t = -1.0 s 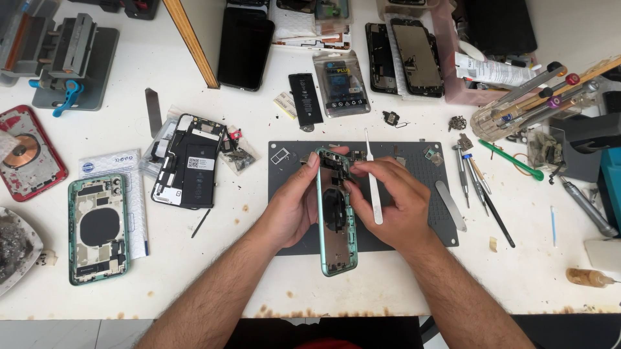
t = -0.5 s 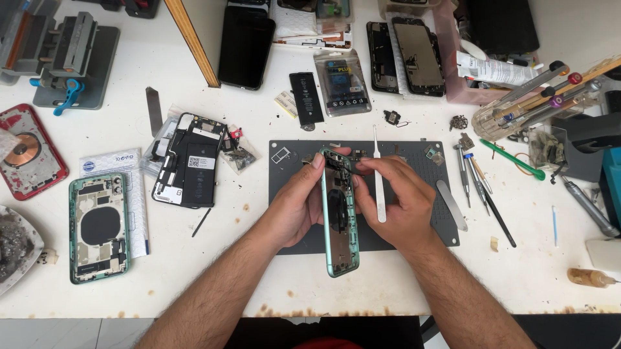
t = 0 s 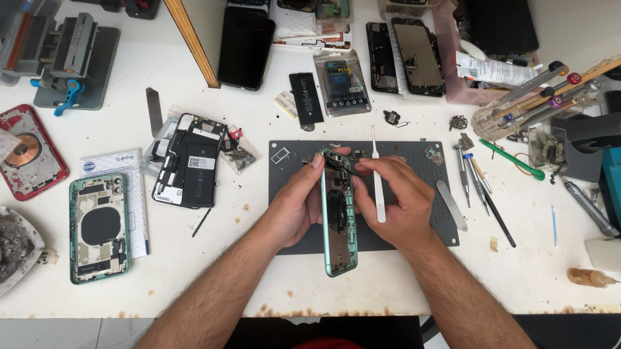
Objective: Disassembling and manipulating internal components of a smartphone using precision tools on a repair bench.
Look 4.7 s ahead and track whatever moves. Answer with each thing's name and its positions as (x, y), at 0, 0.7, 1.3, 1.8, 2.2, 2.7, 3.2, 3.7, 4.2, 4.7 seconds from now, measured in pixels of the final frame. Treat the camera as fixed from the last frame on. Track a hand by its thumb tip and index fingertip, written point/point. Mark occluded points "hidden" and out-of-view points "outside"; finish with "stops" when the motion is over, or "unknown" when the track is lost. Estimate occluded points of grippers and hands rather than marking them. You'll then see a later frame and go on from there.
green phone housing with exposed internals: (338, 212) (333, 210) (335, 211) (337, 210) (339, 206) (340, 200) (346, 204) stops
silver tweezers: (377, 179) (378, 180) (375, 182) (373, 182) (384, 183) (394, 187) stops
left hand: (320, 155)/(353, 148) (315, 156)/(350, 145) (316, 154)/(349, 143) (319, 159)/(347, 141) (319, 167)/(344, 132) (324, 185)/(348, 137) (334, 200)/(354, 148) stops
right hand: (357, 177)/(359, 160) (356, 178)/(361, 159) (353, 181)/(356, 163) (348, 181)/(356, 165) (359, 179)/(369, 163) (358, 185)/(361, 179) (354, 179)/(370, 192) stops

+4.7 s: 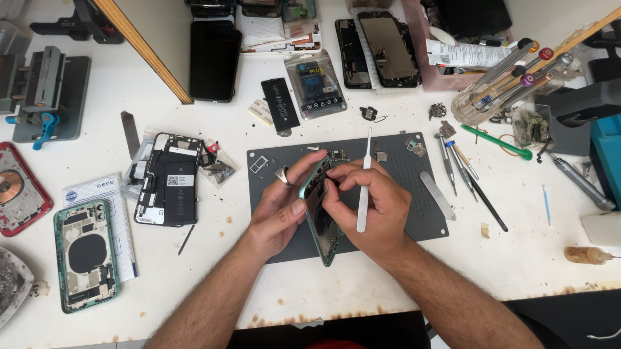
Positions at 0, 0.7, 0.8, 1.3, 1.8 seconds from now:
right hand: (328, 181)/(343, 191) (316, 194)/(344, 185) stops

